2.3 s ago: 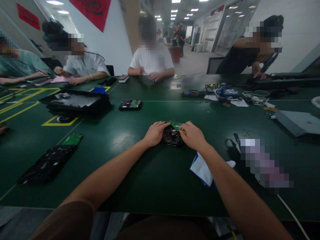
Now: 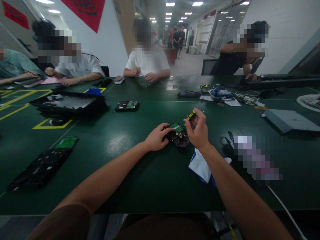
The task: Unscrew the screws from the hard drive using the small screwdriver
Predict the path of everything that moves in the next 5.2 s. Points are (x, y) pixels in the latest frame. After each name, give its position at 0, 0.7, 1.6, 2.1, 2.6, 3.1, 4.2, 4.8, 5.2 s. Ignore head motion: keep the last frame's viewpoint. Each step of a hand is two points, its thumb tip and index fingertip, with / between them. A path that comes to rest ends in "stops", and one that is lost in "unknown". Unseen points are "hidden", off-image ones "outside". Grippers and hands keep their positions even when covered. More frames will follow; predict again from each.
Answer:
black hard drive with green circuit board: (178, 135) (178, 136) (178, 135) (178, 135) (177, 135) (177, 132) (170, 135) (170, 127) (171, 125)
small yellow and black screwdriver: (190, 117) (191, 117) (191, 117) (190, 116) (189, 116) (188, 113) (172, 114) (173, 112) (173, 107)
left hand: (167, 139)/(175, 129) (166, 139)/(175, 129) (166, 138)/(175, 129) (168, 142)/(175, 129) (173, 145)/(175, 129) (176, 141)/(172, 129) (168, 148)/(168, 136) (180, 139)/(172, 132) (176, 121)/(168, 109)
right hand: (187, 121)/(194, 107) (188, 122)/(195, 108) (188, 121)/(194, 107) (187, 121)/(193, 107) (187, 120)/(193, 107) (184, 115)/(185, 106) (170, 116)/(171, 107) (173, 115)/(171, 105) (174, 112)/(174, 102)

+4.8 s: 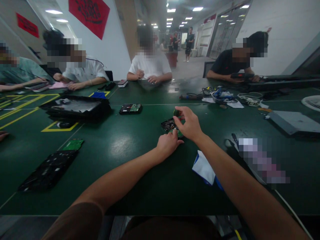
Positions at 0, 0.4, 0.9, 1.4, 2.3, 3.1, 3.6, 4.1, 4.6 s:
small yellow and black screwdriver: (176, 115) (176, 110) (170, 110) (170, 116) (171, 113) stops
left hand: (183, 141)/(175, 135) (178, 123)/(170, 112) (178, 106)/(176, 110) (175, 108)/(177, 110) (175, 106)/(176, 108) stops
right hand: (175, 117)/(174, 108) (177, 114)/(176, 105) (177, 118)/(178, 112) (181, 129)/(185, 125) (179, 131)/(183, 126) (179, 131)/(186, 127) (179, 131)/(186, 127) (180, 131)/(185, 124) (180, 131)/(183, 124)

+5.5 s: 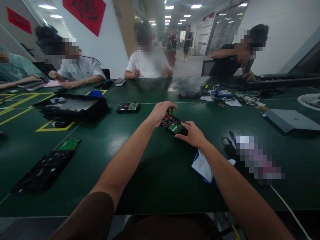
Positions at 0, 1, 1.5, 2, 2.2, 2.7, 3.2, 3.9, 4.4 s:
right hand: (175, 135)/(180, 124) (175, 134)/(182, 123) (179, 130)/(183, 123) stops

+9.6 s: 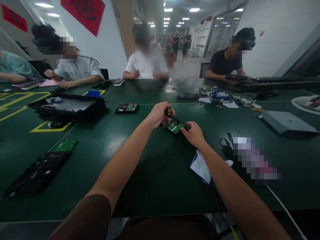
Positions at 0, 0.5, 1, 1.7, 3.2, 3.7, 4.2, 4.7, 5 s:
left hand: (171, 104)/(172, 107) (171, 104)/(173, 107) (171, 105)/(172, 107) (170, 104)/(173, 107) (170, 108)/(172, 100) (172, 108)/(169, 102) (173, 109)/(169, 101) (170, 107)/(172, 101) (168, 107)/(173, 100)

